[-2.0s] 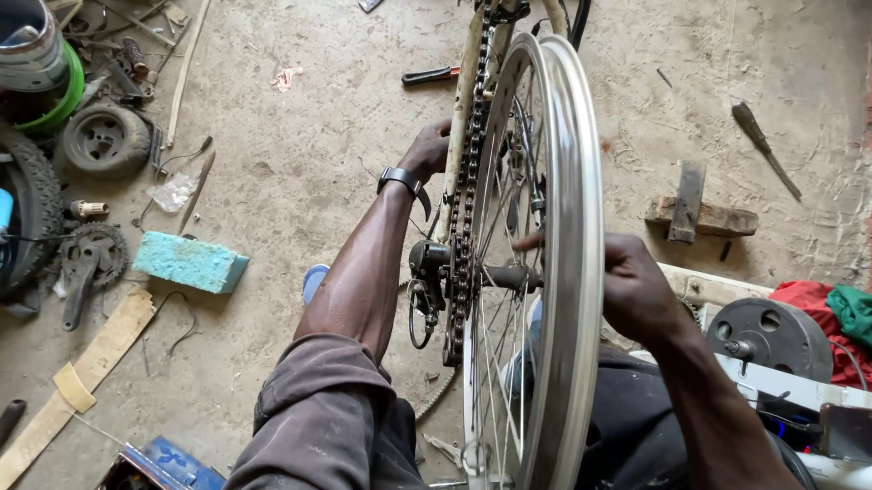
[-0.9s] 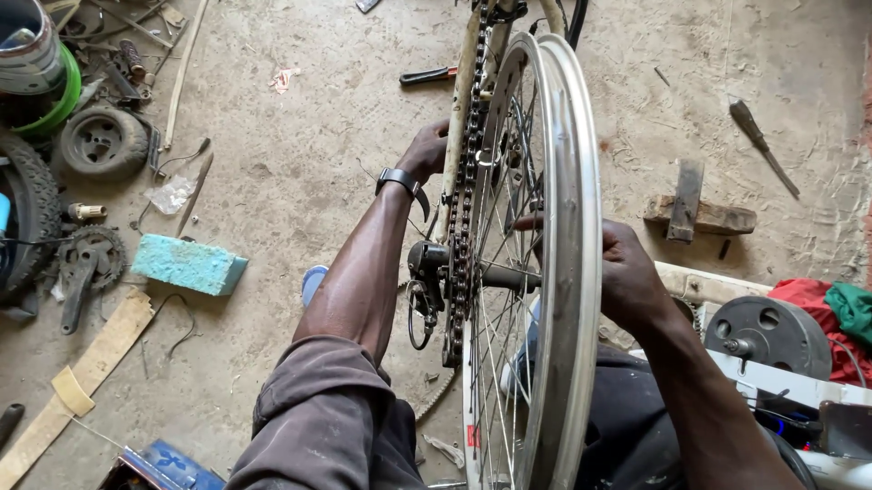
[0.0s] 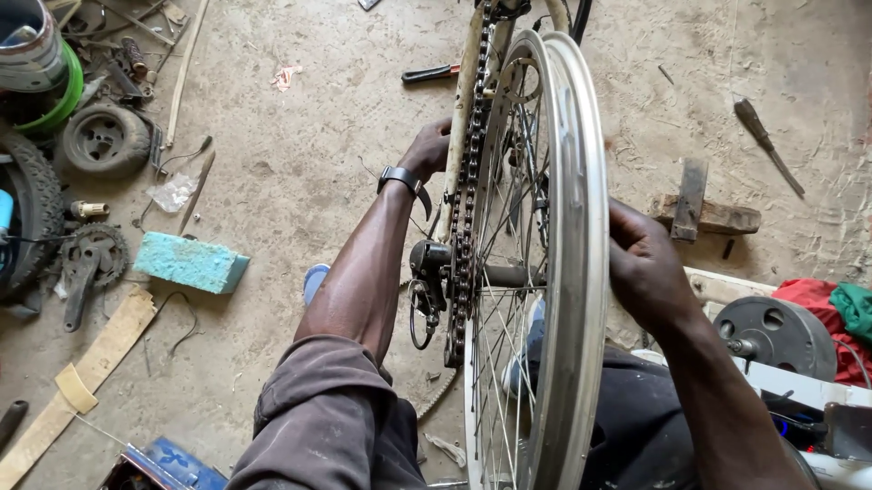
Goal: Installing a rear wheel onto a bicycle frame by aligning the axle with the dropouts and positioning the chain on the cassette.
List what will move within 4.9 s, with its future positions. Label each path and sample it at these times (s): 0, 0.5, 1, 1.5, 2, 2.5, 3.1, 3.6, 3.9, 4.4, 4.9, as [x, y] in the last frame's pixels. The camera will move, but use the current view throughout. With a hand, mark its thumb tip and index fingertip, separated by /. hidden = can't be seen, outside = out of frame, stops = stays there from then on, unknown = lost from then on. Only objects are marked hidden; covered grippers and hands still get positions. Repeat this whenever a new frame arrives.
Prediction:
right hand: [581, 234]/[564, 205] [542, 252]/[536, 197] [576, 230]/[560, 223] [564, 231]/[562, 252] [574, 225]/[535, 216] [605, 232]/[575, 218] [564, 227]/[533, 216] [562, 236]/[559, 224] [550, 252]/[541, 234] [570, 232]/[566, 219] [604, 236]/[601, 224]

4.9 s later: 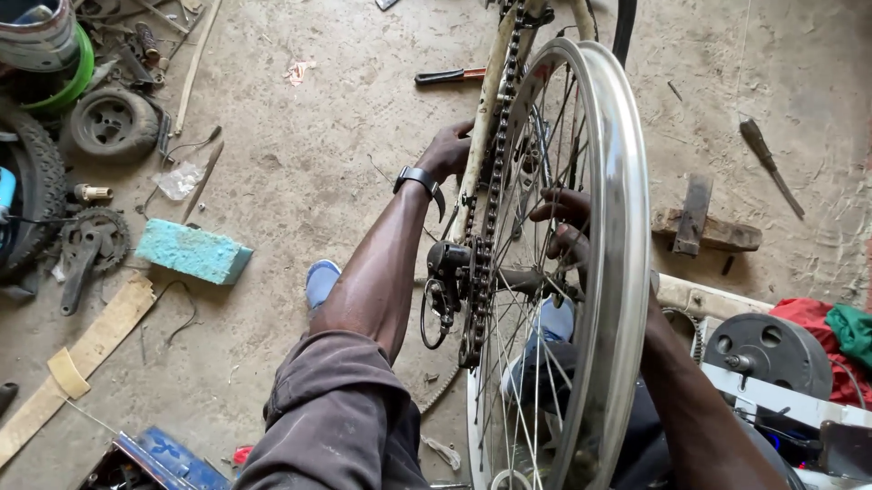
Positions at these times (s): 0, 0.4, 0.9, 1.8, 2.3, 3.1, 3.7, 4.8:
silver spoked bicycle rear wheel: [559, 278] [542, 297] [530, 302] [548, 293] [529, 292] [535, 298] [546, 289] [547, 297]
left hand: [484, 143]/[484, 124] [431, 125]/[433, 99] [444, 269]/[440, 237] [451, 179]/[445, 173] [479, 175]/[474, 163] [485, 189]/[479, 165] [484, 161]/[473, 140] [478, 150]/[479, 139]
right hand: [613, 252]/[610, 240] [579, 242]/[572, 229] [615, 283]/[601, 256] [588, 186]/[575, 177] [574, 195]/[560, 191] [577, 212]/[563, 191] [594, 206]/[584, 195] [583, 233]/[564, 238]

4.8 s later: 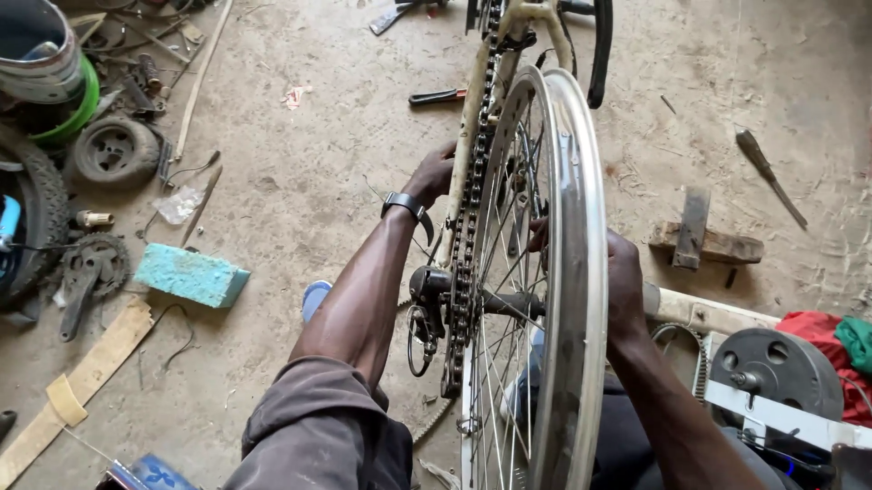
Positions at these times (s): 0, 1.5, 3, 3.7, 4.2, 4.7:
right hand: [566, 237]/[548, 244] [563, 248]/[555, 217] [567, 250]/[556, 227] [559, 250]/[560, 208] [575, 244]/[559, 200] [588, 260]/[571, 240]

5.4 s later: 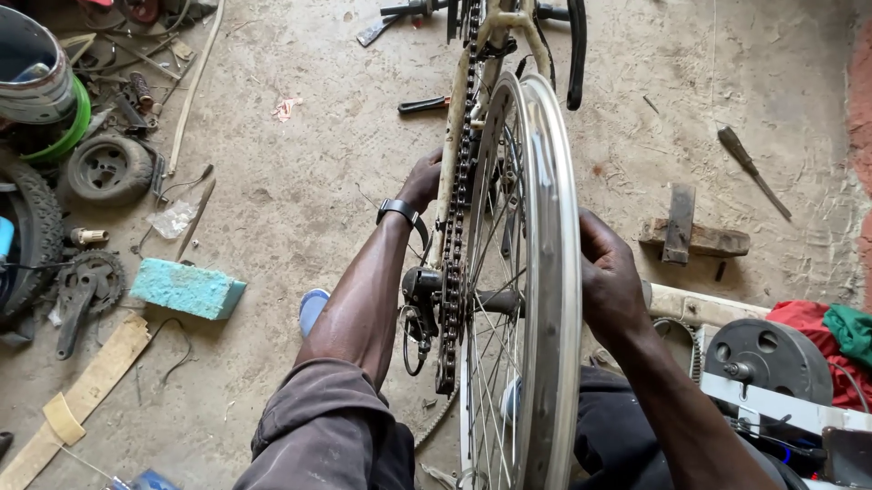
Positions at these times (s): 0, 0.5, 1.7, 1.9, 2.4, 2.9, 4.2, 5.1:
right hand: [550, 243]/[545, 215] [563, 262]/[538, 241] [556, 245]/[539, 232] [557, 260]/[538, 256] [551, 257]/[548, 224] [566, 246]/[549, 227] [538, 261]/[520, 225] [546, 263]/[543, 245]

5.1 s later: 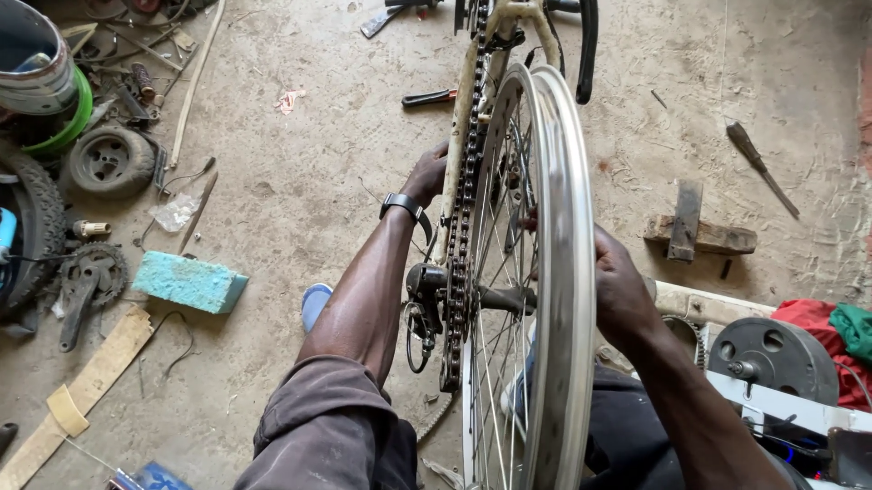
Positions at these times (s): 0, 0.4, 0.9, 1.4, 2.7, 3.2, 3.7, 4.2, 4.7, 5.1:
right hand: [554, 261]/[550, 243] [571, 249]/[548, 229] [558, 247]/[554, 213] [558, 260]/[537, 235] [546, 267]/[537, 243] [559, 265]/[547, 249] [562, 278]/[540, 279] [538, 314]/[518, 310] [544, 273]/[534, 238] [556, 302]/[535, 314]

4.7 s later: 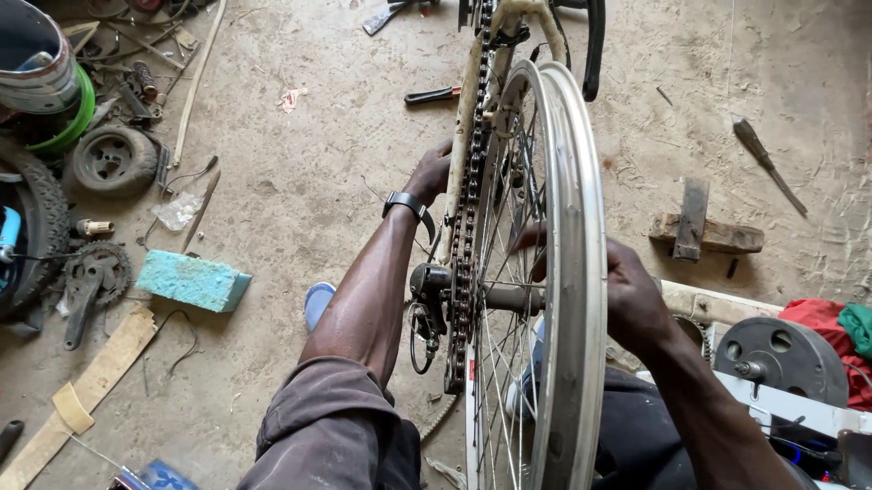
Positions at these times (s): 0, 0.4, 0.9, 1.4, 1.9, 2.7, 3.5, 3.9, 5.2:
right hand: [548, 273]/[538, 238] [560, 303]/[539, 315] [562, 268]/[560, 239] [580, 249]/[558, 211] [592, 269]/[570, 232] [552, 297]/[545, 284] [569, 235]/[552, 232] [548, 268]/[546, 237] [595, 210]/[558, 215]

